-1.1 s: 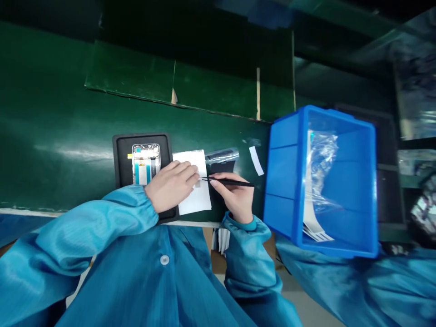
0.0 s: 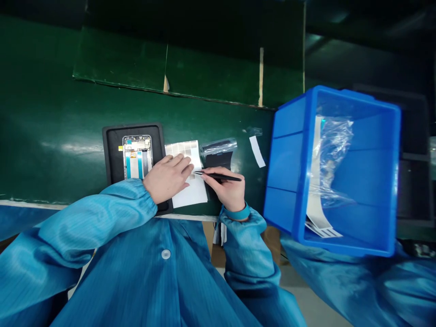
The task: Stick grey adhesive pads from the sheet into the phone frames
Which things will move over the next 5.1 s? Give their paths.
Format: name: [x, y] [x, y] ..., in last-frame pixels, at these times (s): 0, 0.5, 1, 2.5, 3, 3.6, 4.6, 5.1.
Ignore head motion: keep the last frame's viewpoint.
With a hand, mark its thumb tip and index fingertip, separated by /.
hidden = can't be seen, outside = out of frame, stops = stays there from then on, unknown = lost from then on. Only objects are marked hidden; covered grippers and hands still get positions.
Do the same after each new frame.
black tweezers: [219, 176] [229, 181] [207, 183] [158, 150] [158, 150] [158, 150] [167, 161] [185, 169]
small grey adhesive pad: [193, 174] [194, 178] [173, 183] [137, 155] [137, 154] [137, 155] [139, 157] hidden
left hand: [187, 183]/[192, 166] [188, 184]/[193, 167] [171, 181]/[171, 184] [133, 175]/[130, 160] [132, 169]/[129, 153] [132, 170]/[130, 154] [133, 177]/[139, 160] [114, 169]/[108, 158]
right hand: [203, 175]/[204, 172] [207, 179]/[211, 176] [186, 185]/[192, 178] [139, 152]/[146, 152] [139, 151]/[145, 151] [140, 152]/[145, 152] [147, 160]/[152, 158] [164, 167]/[168, 164]

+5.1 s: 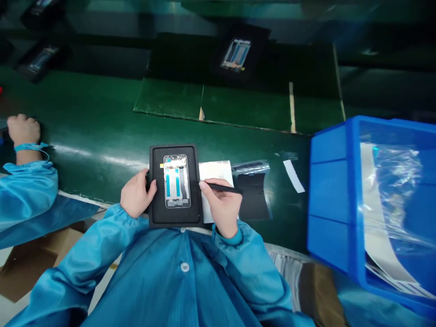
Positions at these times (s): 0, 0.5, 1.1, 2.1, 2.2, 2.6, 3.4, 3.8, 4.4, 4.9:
black tweezers: [221, 187] [232, 198] [230, 203] [291, 236] [294, 232] [308, 215] [326, 211] [314, 205] [313, 204] [312, 200]
black tray with phone frame: [175, 185] [109, 155] outside outside outside hidden hidden hidden hidden hidden
black tray with phone frame: [237, 55] [237, 55] [241, 55] [169, 178] [170, 181] [172, 175] stops
black film sheet with clear edge: [252, 190] [252, 190] [252, 190] [252, 190] [252, 190] [252, 192] [262, 198] [264, 199] [263, 201] [260, 196]
left hand: [154, 181]/[149, 170] [115, 130]/[112, 127] [245, 83]/[238, 76] [148, 139]/[155, 131] [155, 144]/[162, 138] [249, 179]/[251, 163] [263, 182]/[263, 178] [264, 183]/[264, 183] [261, 184]/[261, 183] [247, 174]/[248, 157]
right hand: [201, 182]/[204, 181] [216, 193]/[217, 191] [218, 198]/[217, 198] [260, 221]/[267, 219] [267, 220]/[273, 218] [280, 204]/[286, 201] [295, 197]/[301, 194] [286, 193]/[293, 189] [284, 191]/[289, 189] [282, 185]/[286, 185]

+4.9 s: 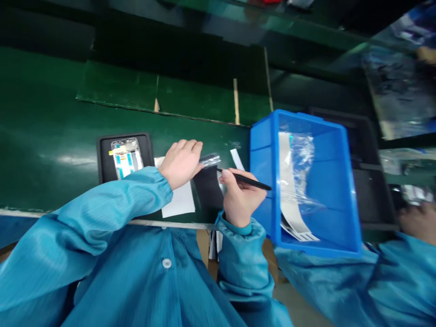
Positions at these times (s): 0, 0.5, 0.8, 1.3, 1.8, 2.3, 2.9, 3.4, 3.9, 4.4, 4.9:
black tweezers: [245, 180] [156, 153] [146, 146] [145, 146] [146, 147] [145, 147] [211, 180] [202, 171] [198, 171] [199, 171] [207, 174]
black film sheet with clear edge: [209, 182] [199, 169] stops
left hand: [199, 163]/[200, 146] [113, 163]/[117, 154] [118, 166]/[121, 152] [119, 167]/[122, 152] [119, 167]/[122, 152] [121, 167]/[126, 151] [101, 148]/[100, 131] [174, 177]/[178, 164] stops
right hand: [223, 169]/[228, 169] [136, 152]/[142, 153] [128, 146]/[134, 148] [128, 147]/[133, 147] [129, 148]/[134, 148] [128, 148]/[134, 148] [192, 175]/[200, 173] [188, 170]/[190, 167] [186, 169]/[187, 167] [186, 169]/[187, 167] [190, 172]/[193, 169]

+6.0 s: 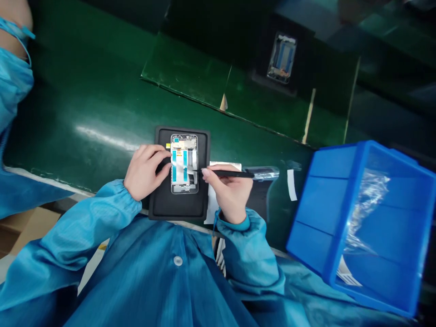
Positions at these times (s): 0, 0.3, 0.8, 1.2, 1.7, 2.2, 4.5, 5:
black tweezers: [226, 174] [211, 151] [211, 152] [210, 152] [210, 152] [226, 157] hidden outside
black tray with phone frame: [282, 57] [282, 57] [282, 57] [282, 57] [282, 57] [282, 57] [308, 47] [215, 53]
small grey adhesive pad: [191, 171] [186, 153] [185, 153] [186, 153] [185, 153] hidden hidden hidden
left hand: [171, 164]/[174, 156] [170, 165]/[174, 151] [171, 165]/[173, 151] [171, 164]/[174, 151] [172, 166]/[176, 151] [175, 167]/[184, 154] [266, 90]/[267, 78] [189, 57]/[180, 38]
right hand: [203, 169]/[207, 168] [189, 150]/[194, 151] [189, 150]/[194, 152] [188, 150]/[193, 151] [189, 150]/[193, 151] [200, 154]/[205, 153] unknown

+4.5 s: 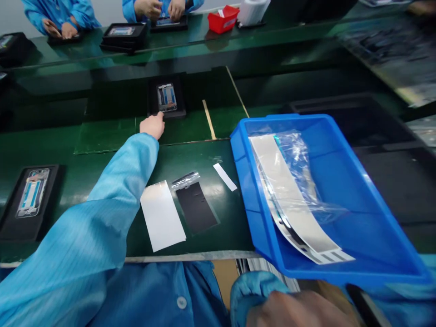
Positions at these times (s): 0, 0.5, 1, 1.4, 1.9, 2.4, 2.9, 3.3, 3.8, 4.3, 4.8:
black tweezers: [364, 307] [243, 256] [202, 239] [185, 232] [178, 188] [178, 190] [178, 190] [173, 203] [145, 213] [135, 207] [116, 193]
black tray with phone frame: [167, 97] [119, 122] [104, 198] [108, 208] stops
small grey adhesive pad: hidden hidden hidden hidden [162, 188] [162, 188] [162, 188] [149, 207] [123, 218] [118, 213] [102, 200]
left hand: [163, 125]/[162, 118] [100, 133]/[92, 127] [79, 165]/[85, 158] [128, 187]/[134, 177] [157, 207]/[161, 190] [158, 207]/[159, 190] [158, 207]/[160, 190] [147, 209]/[149, 197] [120, 213]/[121, 217] [99, 208]/[103, 201] [96, 209]/[99, 202]

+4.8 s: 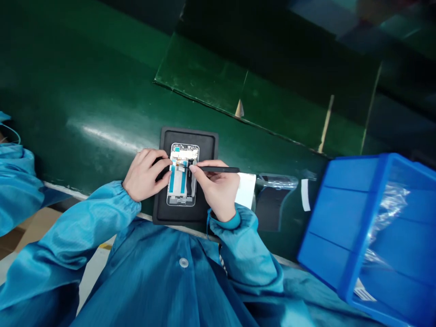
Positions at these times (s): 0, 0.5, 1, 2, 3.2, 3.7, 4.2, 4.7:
black tweezers: [215, 169] [210, 167] [210, 167] [208, 167] [208, 167] [224, 191] [240, 218] [292, 245]
black tray with phone frame: [186, 176] [186, 176] [186, 176] [186, 176] [186, 176] [186, 176] [186, 176] [193, 186]
left hand: [169, 172]/[172, 164] [169, 171]/[173, 164] [169, 171]/[173, 164] [168, 171]/[173, 163] [169, 173]/[178, 164] [170, 174]/[182, 166] [169, 176]/[176, 166] [193, 172]/[199, 163]
right hand: [191, 166]/[197, 165] [188, 163]/[193, 163] [187, 164]/[192, 163] [188, 164]/[191, 164] [187, 164]/[191, 164] [200, 183]/[205, 182] [214, 209]/[218, 207] [265, 230]/[273, 230]

